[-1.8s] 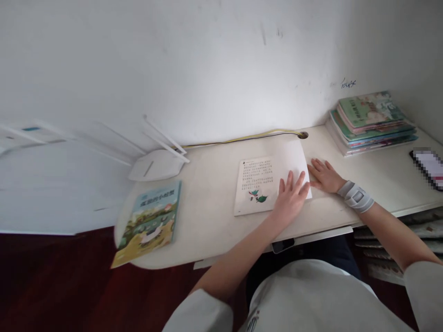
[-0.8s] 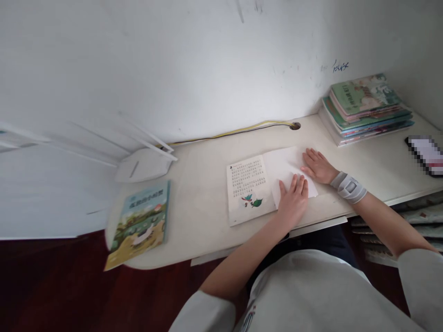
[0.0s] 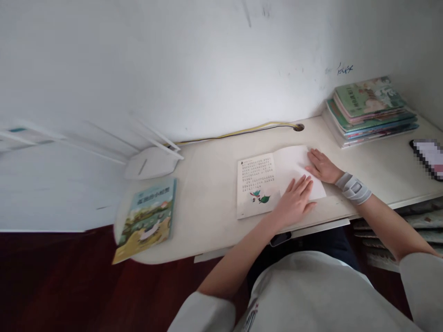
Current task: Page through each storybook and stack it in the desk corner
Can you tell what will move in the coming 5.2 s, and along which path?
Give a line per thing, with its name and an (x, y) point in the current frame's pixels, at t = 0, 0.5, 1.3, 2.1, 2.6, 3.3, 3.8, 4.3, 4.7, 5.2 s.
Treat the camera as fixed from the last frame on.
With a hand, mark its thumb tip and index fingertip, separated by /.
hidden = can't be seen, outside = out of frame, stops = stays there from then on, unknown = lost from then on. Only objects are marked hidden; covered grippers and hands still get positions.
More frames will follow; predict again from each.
yellow storybook: (277, 183) (271, 181) (284, 179) (273, 181) (294, 168) (330, 167) (328, 169) (319, 173) (315, 175) (314, 171)
left hand: (310, 199)/(310, 182) (240, 185)/(234, 174) (252, 189)/(252, 180) (243, 178)/(246, 175) (284, 179)/(299, 166) unknown
right hand: (305, 168)/(307, 154) (268, 205)/(260, 181) (282, 192)/(278, 169) (292, 173)/(281, 161) (307, 153)/(294, 144) (297, 175)/(297, 160) (305, 171)/(302, 156) (318, 172)/(323, 155) (325, 174)/(330, 154) (325, 171)/(321, 149)

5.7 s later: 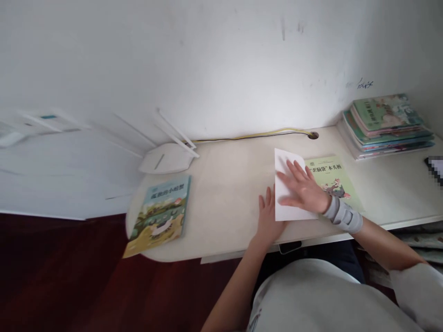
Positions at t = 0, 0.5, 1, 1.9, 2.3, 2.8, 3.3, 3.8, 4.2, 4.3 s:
left hand: (291, 211)/(287, 191) (294, 208)/(283, 190) (291, 206)/(282, 188) (288, 204)/(288, 200) (289, 198)/(289, 198) (288, 198)/(288, 200) (311, 207)/(308, 192) (314, 219)/(311, 198) (305, 214)/(300, 197) (270, 195)/(263, 189)
right hand: (278, 204)/(276, 174) (293, 191)/(292, 172) (292, 189)/(287, 175) (299, 187)/(299, 169) (297, 188)/(297, 171) (295, 189)/(294, 174) (300, 161)/(298, 148) (294, 182)/(291, 165) (292, 183)/(291, 168) (295, 177)/(295, 164)

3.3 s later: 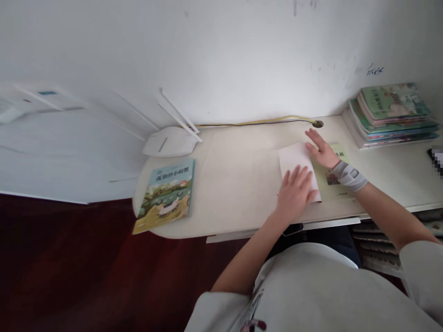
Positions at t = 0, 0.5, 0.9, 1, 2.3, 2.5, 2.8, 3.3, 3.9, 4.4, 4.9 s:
yellow storybook: (320, 172) (317, 176) (317, 176) (318, 177) (314, 176) (315, 177) (328, 173) (319, 182) (324, 185) (323, 185) (321, 183)
left hand: (314, 192)/(311, 178) (316, 205)/(314, 185) (307, 199)/(303, 183) (273, 181)/(266, 175) (279, 147)/(273, 151) (283, 146)/(273, 155) (287, 129)/(298, 136) (339, 179)/(330, 159) (302, 168)/(293, 164) (296, 160)/(295, 162) (290, 162)/(289, 163)
right hand: (304, 149)/(302, 136) (297, 170)/(294, 153) (295, 171)/(294, 156) (298, 165)/(298, 153) (339, 174)/(339, 162) (338, 174)/(338, 162) (337, 175)/(336, 162) (360, 155)/(354, 148) (350, 176)/(354, 170) (345, 163)/(347, 166) (341, 157)/(341, 160)

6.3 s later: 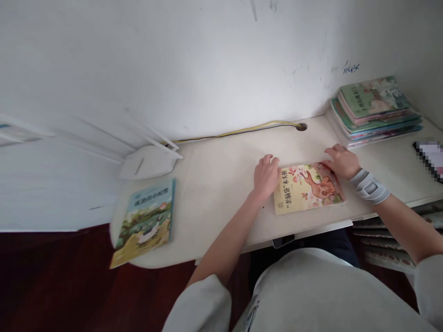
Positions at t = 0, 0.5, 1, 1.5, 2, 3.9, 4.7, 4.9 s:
yellow storybook: (308, 187) (308, 187) (306, 198) (308, 195) (311, 196) (386, 117) (371, 96) (373, 93)
left hand: (280, 168)/(280, 163) (301, 177)/(299, 164) (278, 176)/(277, 176) (288, 171)/(283, 170) (292, 161)/(291, 150) (347, 123)/(336, 102) (353, 105)/(340, 95) (353, 97)/(340, 88)
right hand: (323, 160)/(324, 156) (311, 180)/(308, 163) (315, 188)/(319, 173) (317, 185)/(322, 173) (318, 172)/(322, 172) (434, 111)/(406, 110) (389, 98)/(385, 97) (396, 90)/(400, 86)

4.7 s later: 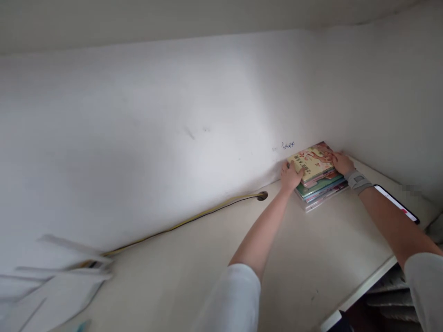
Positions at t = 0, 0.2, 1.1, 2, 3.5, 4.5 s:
yellow storybook: (314, 161) (312, 161) (306, 173) stops
light blue storybook: (83, 327) (83, 327) (83, 327) (83, 327) outside hidden
left hand: (304, 168)/(293, 161) (300, 165)/(289, 158) (207, 292)/(208, 280) outside/(133, 330) outside unknown
right hand: (331, 156)/(330, 153) (332, 151)/(335, 146) (272, 267)/(267, 251) (289, 227)/(289, 208) (283, 268)/(273, 245) (279, 284)/(272, 258)

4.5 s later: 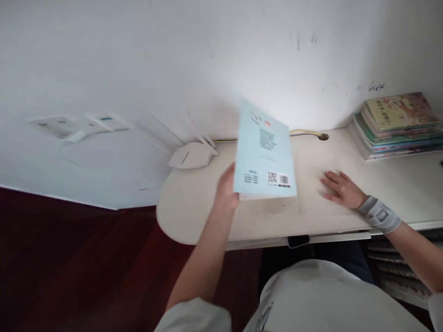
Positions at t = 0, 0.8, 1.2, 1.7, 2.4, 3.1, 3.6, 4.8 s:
light blue storybook: hidden (275, 183) (287, 178) (290, 181) (285, 181) (292, 187) (292, 192) (296, 190)
right hand: (326, 196)/(321, 180) (325, 195)/(322, 180) (327, 191)/(327, 174) (333, 187)/(333, 173) (332, 185)/(332, 173) (333, 183)/(332, 173) (330, 186)/(333, 172) (287, 217)/(281, 192)

